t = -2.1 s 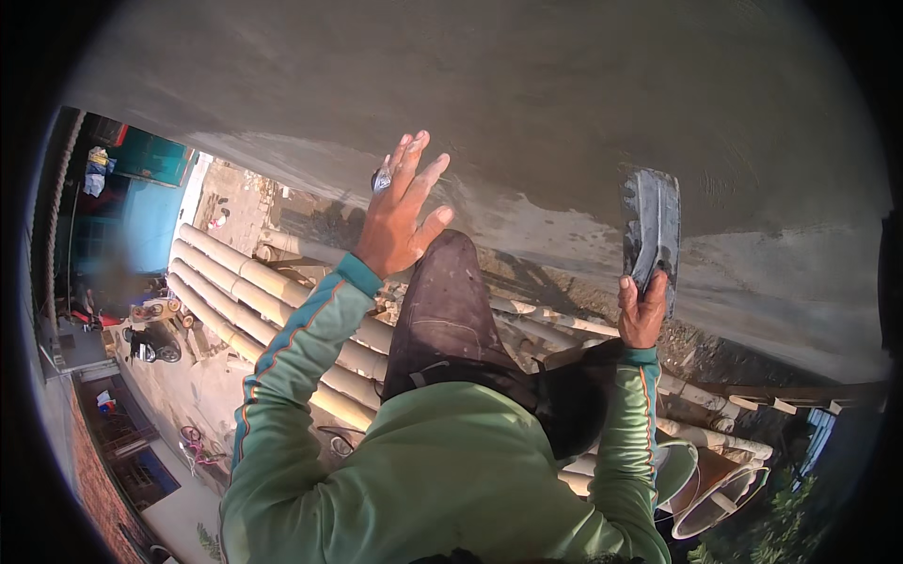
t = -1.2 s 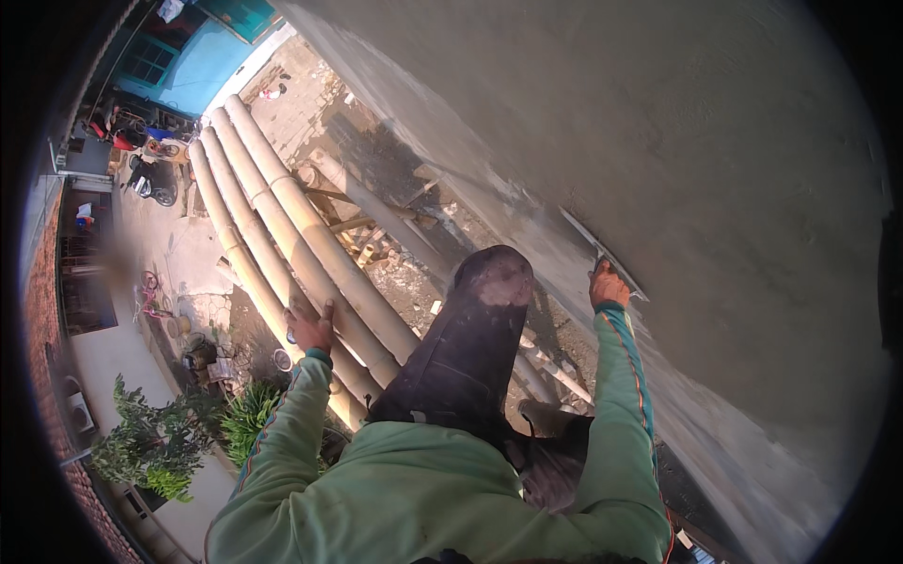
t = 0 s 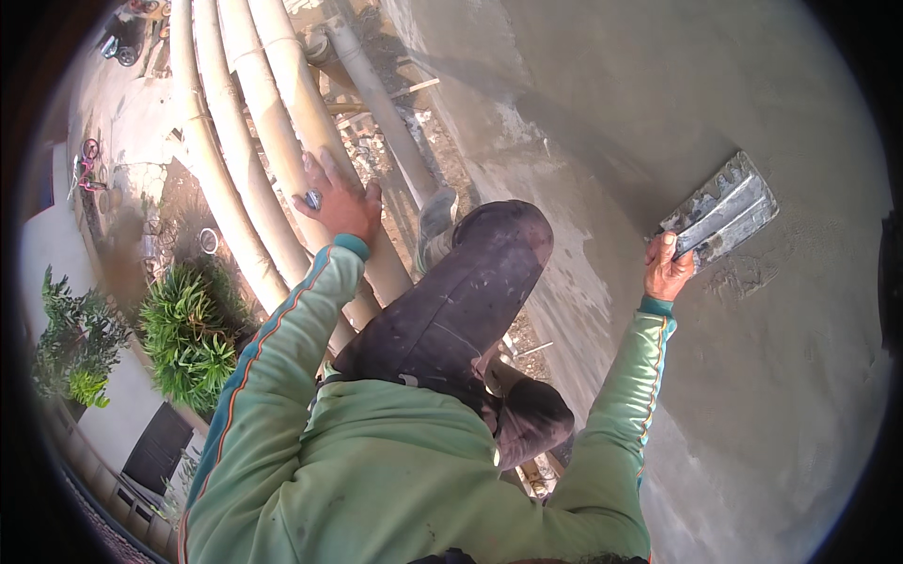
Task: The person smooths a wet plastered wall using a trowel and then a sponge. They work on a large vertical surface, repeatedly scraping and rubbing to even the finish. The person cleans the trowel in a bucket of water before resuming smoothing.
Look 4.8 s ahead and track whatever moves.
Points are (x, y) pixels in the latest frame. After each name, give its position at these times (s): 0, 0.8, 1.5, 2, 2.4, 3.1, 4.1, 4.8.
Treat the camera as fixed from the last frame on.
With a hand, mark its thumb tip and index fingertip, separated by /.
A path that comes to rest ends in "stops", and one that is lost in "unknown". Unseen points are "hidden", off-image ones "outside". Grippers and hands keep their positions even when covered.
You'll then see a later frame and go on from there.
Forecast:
metal plastering trowel: (717, 216) (643, 301) (698, 342) (583, 298) (583, 202) (823, 303) (589, 188) (581, 266)
left hand: (375, 182)/(321, 149) (373, 181)/(320, 147) (572, 360)/(588, 323) (588, 288)/(583, 268) (583, 214)/(584, 208) (825, 241)/(824, 231) (576, 207)/(579, 187) (585, 273)/(580, 263)
right hand: (667, 233)/(663, 235) (622, 320)/(637, 317) (665, 370)/(681, 379) (544, 412)/(564, 393) (500, 456)/(524, 456) (509, 446)/(527, 445) (505, 440)/(520, 439) (506, 439)/(520, 437)

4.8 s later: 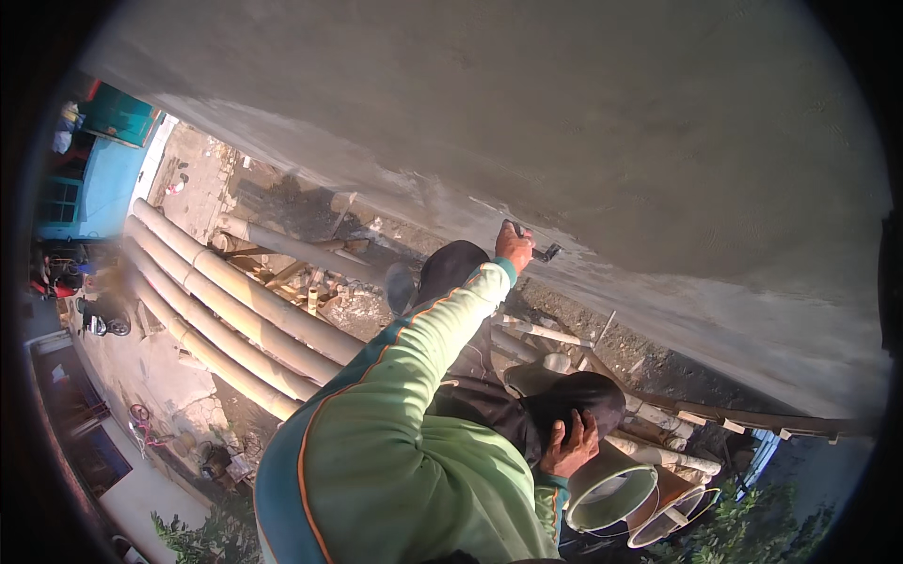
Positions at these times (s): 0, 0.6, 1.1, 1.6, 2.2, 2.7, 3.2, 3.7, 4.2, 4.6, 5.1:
metal plastering trowel: (522, 233) (459, 97) (380, 103) (391, 81) (664, 285) (449, 201) (647, 153) (506, 233) (541, 206) (498, 229) (456, 188)
left hand: (530, 235)/(519, 231) (459, 98)/(464, 95) (401, 123)/(405, 104) (394, 105)/(380, 87) (656, 301)/(662, 286) (456, 208)/(459, 200) (656, 160)/(663, 167) (510, 242)/(507, 238) (548, 217)/(545, 208) (508, 239)/(509, 230) (464, 194)/(464, 188)

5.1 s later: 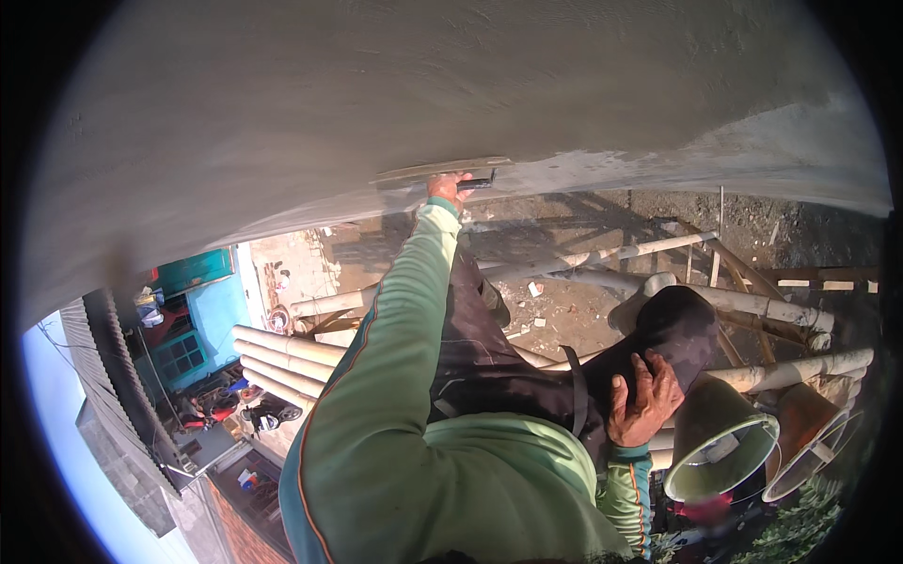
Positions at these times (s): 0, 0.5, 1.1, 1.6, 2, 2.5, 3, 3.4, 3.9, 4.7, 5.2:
metal plastering trowel: (447, 172) (310, 33) (493, 153) outside (397, 171) (386, 88) (693, 100) (569, 178) (570, 155) (552, 194) (526, 245)
left hand: (458, 173)/(456, 168) (301, 53)/(311, 44) (505, 161)/(506, 151) outside (421, 187)/(416, 169) (413, 117)/(376, 109) (692, 137)/(667, 112) (581, 187)/(584, 178) (576, 160)/(578, 152) unknown

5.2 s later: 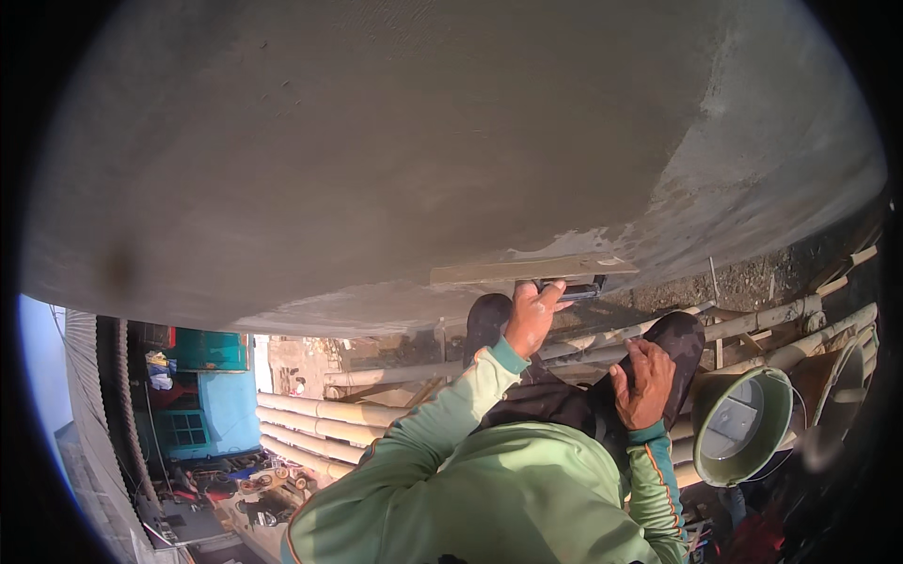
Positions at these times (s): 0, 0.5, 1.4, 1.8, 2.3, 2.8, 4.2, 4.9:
metal plastering trowel: (533, 271) (606, 228) (616, 187) (421, 144) (596, 201) (401, 159) (368, 128) (344, 141)
left hand: (555, 278)/(561, 278) (571, 355)/(577, 303) (402, 428)/(391, 414) (410, 362)/(399, 338) (389, 418)/(379, 406) (416, 357)/(405, 336) (460, 359)/(447, 343) (473, 353)/(463, 318)
right hand: (614, 367)/(628, 340) (613, 240)/(608, 233) (631, 187)/(627, 185) (427, 172)/(438, 138) (608, 198)/(607, 195) (424, 176)/(432, 134) (405, 153)/(402, 105) (355, 160)/(327, 138)

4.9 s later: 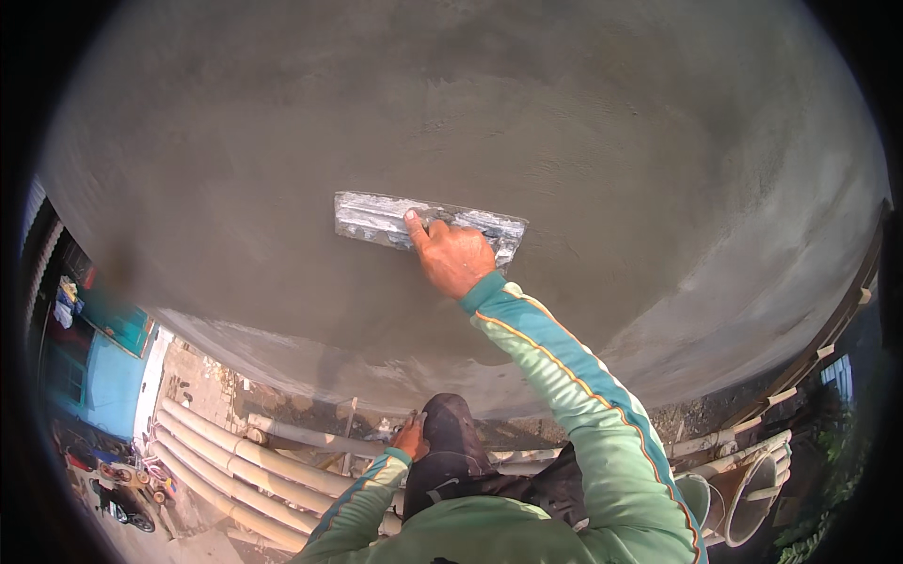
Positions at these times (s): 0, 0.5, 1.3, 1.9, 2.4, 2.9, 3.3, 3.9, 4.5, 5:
metal plastering trowel: (430, 228) (643, 122) (412, 264) (402, 224) (321, 81) (418, 298) (302, 106) (354, 299) (401, 193) (449, 292)
left hand: (424, 444)/(423, 412) (391, 481)/(375, 460) (393, 467)/(372, 455) (397, 470)/(379, 459) (398, 469)/(379, 459) (400, 466)/(381, 455) (403, 468)/(385, 459) (400, 467)/(382, 457) stops
right hand: (430, 249)/(418, 217) (640, 136)/(653, 121) (417, 279)/(401, 255) (413, 240)/(394, 212) (316, 104)/(320, 68) (411, 300)/(398, 280) (288, 123)/(299, 85) (368, 306)/(356, 282) (419, 212)/(402, 177) (455, 306)/(436, 289)

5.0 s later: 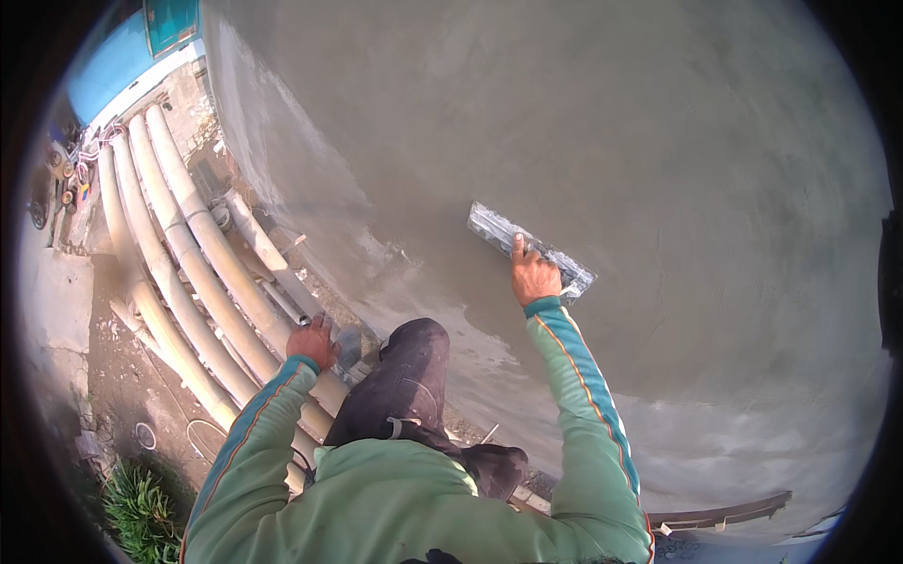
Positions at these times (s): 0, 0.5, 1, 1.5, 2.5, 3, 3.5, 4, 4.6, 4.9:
metal plastering trowel: (531, 251) (524, 350) (492, 354) (527, 258) (534, 294) (528, 223) (514, 114) (604, 232) (533, 168) (547, 71)
left hand: (337, 348)/(324, 321) (478, 359)/(478, 375) (497, 362)/(493, 356) (530, 270)/(521, 259) (543, 305)/(535, 294) unknown
right hand: (523, 265)/(522, 238) (513, 362)/(533, 327) (485, 441)/(514, 416) (487, 469)/(518, 462) (490, 465)/(513, 461) (488, 462)/(508, 458) (489, 460)/(503, 456) stops

